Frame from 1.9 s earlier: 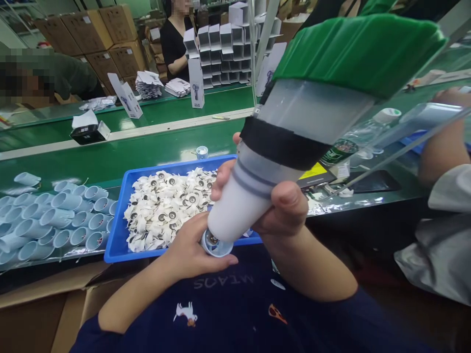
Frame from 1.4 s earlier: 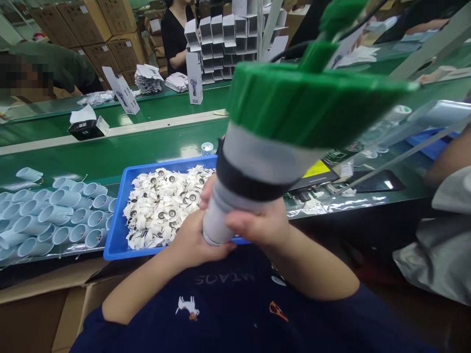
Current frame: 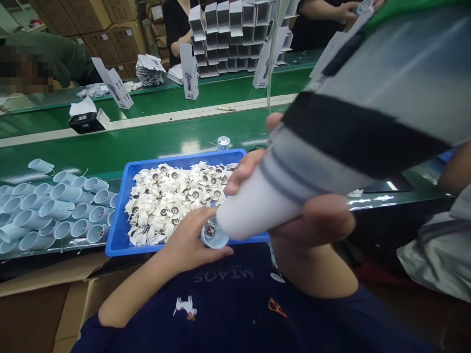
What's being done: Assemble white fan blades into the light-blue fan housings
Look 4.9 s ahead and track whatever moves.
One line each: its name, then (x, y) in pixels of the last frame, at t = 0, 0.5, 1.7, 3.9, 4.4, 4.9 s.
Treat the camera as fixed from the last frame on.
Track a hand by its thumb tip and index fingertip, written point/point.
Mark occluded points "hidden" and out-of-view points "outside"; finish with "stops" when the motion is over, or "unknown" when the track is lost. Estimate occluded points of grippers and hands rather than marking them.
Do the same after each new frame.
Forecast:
glue dispenser with green cap: (346, 132) (330, 163) (308, 160) (308, 160) (308, 160) (316, 164)
light-blue fan housing: (214, 233) (144, 215) (188, 230) (154, 155) (191, 149) (191, 149)
light-blue fan housing: hidden hidden hidden hidden (59, 170) (151, 221)
left hand: (230, 249)/(224, 214) (159, 219)/(145, 199) (199, 243)/(195, 212) (157, 147)/(153, 142) (68, 179)/(52, 167) (151, 226)/(156, 206)
right hand: (332, 200)/(273, 172) (274, 183)/(299, 160) (221, 223)/(207, 213) unknown

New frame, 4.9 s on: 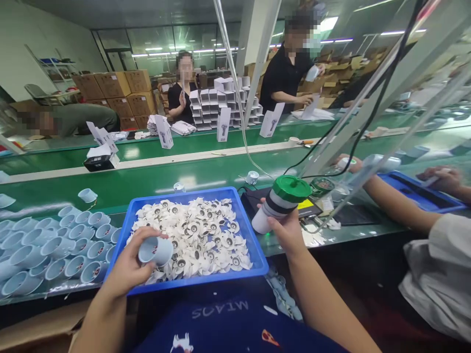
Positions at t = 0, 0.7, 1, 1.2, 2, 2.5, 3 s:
glue dispenser with green cap: (280, 203) (252, 209) (263, 203) (278, 185) (263, 194) stops
light-blue fan housing: (155, 251) (218, 278) (221, 278) (211, 262) (134, 260) (135, 255) (172, 256)
white fan blade: hidden hidden hidden hidden hidden (191, 210) (185, 235)
left hand: (154, 256)/(161, 236) (235, 278)/(222, 264) (237, 279)/(228, 264) (220, 278)/(215, 242) (155, 258)/(142, 241) (153, 256)/(138, 239) (174, 261)/(172, 232)
right hand: (265, 215)/(275, 200) (248, 221)/(228, 212) (247, 215)/(236, 212) (286, 203)/(261, 186) (195, 215)/(193, 218) (187, 213)/(184, 208) (186, 237)/(182, 232)

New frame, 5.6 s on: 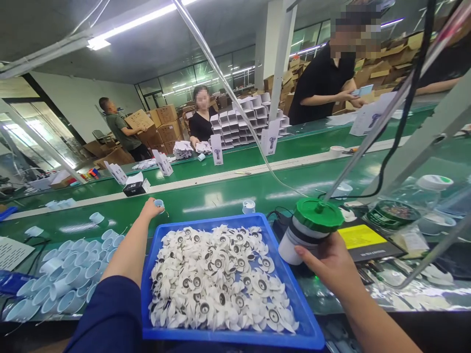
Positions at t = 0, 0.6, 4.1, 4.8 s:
glue dispenser with green cap: (308, 230) (333, 207) (311, 219) (311, 219)
light-blue fan housing: (158, 205) (247, 298) (202, 196) (203, 204)
light-blue fan housing: hidden hidden (167, 293) (182, 308)
left hand: (163, 203)/(159, 201) (257, 316)/(256, 276) (170, 285)/(168, 272) (196, 322)/(184, 294)
right hand: (293, 244)/(304, 224) (348, 239)/(297, 207) (198, 192)/(201, 188) (302, 252)/(328, 228)

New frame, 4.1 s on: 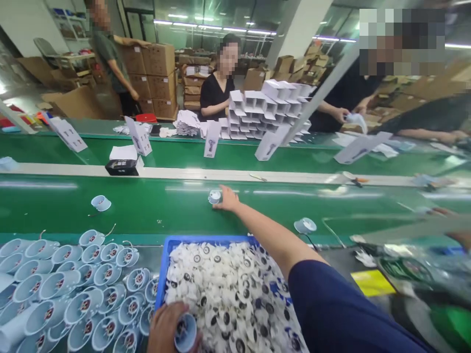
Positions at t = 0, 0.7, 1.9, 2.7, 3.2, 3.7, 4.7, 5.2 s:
glue dispenser with green cap: (431, 319) (431, 319) (431, 319) (431, 319) (431, 319) (395, 312) outside outside
light-blue fan housing: (216, 197) (266, 228) stops
light-blue fan housing: (185, 331) outside (230, 324) (257, 337) (250, 202) stops
white fan blade: hidden hidden (260, 305) outside hidden hidden hidden hidden
left hand: (192, 325)/(188, 309) outside (246, 349)/(236, 308) (268, 343)/(260, 305) (185, 233)/(182, 212) (179, 318)/(168, 294) outside outside
right hand: (214, 194)/(218, 188) outside (269, 318)/(261, 317) outside unknown

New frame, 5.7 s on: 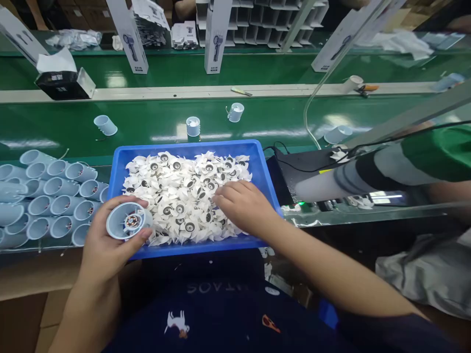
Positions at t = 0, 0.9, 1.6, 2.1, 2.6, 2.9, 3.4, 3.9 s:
glue dispenser with green cap: (383, 169) (383, 169) (383, 169) (401, 165) hidden hidden hidden (449, 208)
light-blue fan housing: (127, 222) (197, 226) (164, 125) (188, 124) stops
light-blue fan housing: (105, 125) (105, 125) (105, 125) (115, 93) (243, 263) (248, 272) (238, 266) (114, 242)
left hand: (151, 223)/(134, 203) (207, 236)/(205, 206) (169, 133)/(166, 116) (121, 116)/(102, 98) (240, 262)/(254, 238) (256, 271)/(252, 253) (239, 281)/(244, 233) (123, 250)/(112, 214)
right hand: (223, 202)/(217, 204) (224, 223)/(216, 213) (293, 265)/(284, 262) (318, 190)/(343, 173) unknown

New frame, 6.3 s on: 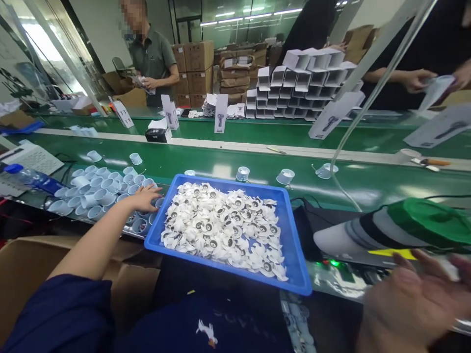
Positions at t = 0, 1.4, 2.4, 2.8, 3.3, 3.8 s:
glue dispenser with green cap: (383, 230) (401, 291) (396, 246) (376, 232) (437, 240) (408, 246)
light-blue fan housing: hidden (151, 177) (254, 296) (255, 290) (234, 263) (192, 247)
left hand: (158, 211)/(163, 200) (144, 165)/(158, 171) (267, 301)/(259, 287) (268, 298)/(258, 284) (240, 280)/(244, 248) (206, 260)/(200, 229)
right hand: (389, 261)/(457, 263) (379, 286)/(437, 275) (344, 260)/(312, 244) (349, 254)/(301, 232) (425, 269)/(367, 217) (270, 249)/(275, 245)

